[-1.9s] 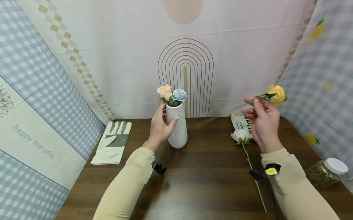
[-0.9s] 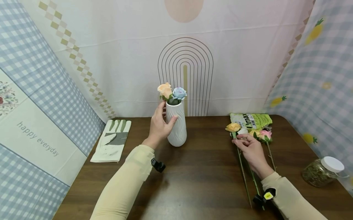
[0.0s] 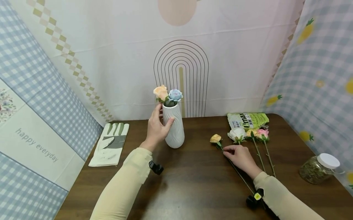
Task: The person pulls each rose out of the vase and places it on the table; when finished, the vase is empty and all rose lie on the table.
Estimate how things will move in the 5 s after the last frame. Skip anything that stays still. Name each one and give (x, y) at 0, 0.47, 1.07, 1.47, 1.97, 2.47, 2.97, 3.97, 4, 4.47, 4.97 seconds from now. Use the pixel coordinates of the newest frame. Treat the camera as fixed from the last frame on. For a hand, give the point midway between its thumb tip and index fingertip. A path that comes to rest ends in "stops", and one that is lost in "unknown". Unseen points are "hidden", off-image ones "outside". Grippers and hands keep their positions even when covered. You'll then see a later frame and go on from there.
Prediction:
yellow rose: (216, 139) (218, 138) (224, 137) stops
light blue rose: (175, 95) (175, 95) (175, 95) (175, 95) (175, 95) (175, 95) (175, 95) (183, 84) (183, 84) (191, 80) (194, 84)
right hand: (225, 151) (226, 152) (229, 151) (228, 148) (199, 120) (174, 105) (174, 101) (178, 92) (177, 92) (181, 92) (182, 97)

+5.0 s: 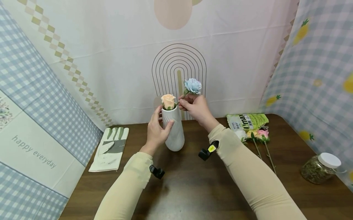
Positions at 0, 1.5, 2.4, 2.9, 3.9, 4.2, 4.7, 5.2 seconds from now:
light blue rose: (193, 87) (249, 81) (218, 102) (210, 127) (214, 139) stops
right hand: (181, 100) (224, 88) (219, 113) (216, 142) (219, 154) (219, 154) (219, 154) (205, 129)

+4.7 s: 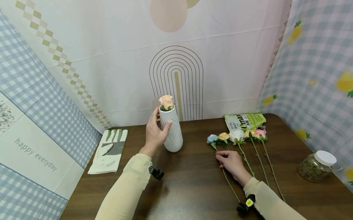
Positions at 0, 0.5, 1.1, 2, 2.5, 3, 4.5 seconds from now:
peach rose: (166, 102) (166, 102) (166, 101) (173, 92) (172, 94) (175, 93) (181, 90)
left hand: (166, 114) (166, 116) (168, 131) (167, 131) (167, 131) (166, 130) (167, 113)
right hand: (217, 154) (203, 129) (171, 104) (174, 95) (172, 102) (172, 106) (174, 103)

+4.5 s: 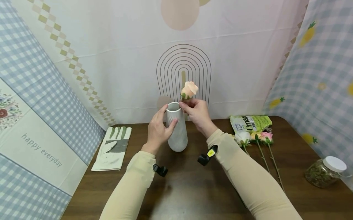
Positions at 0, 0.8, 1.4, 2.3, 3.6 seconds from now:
peach rose: (189, 90) (197, 92) (206, 91) (266, 108) (208, 137)
right hand: (181, 102) (184, 99) (192, 97) (245, 109) (210, 146)

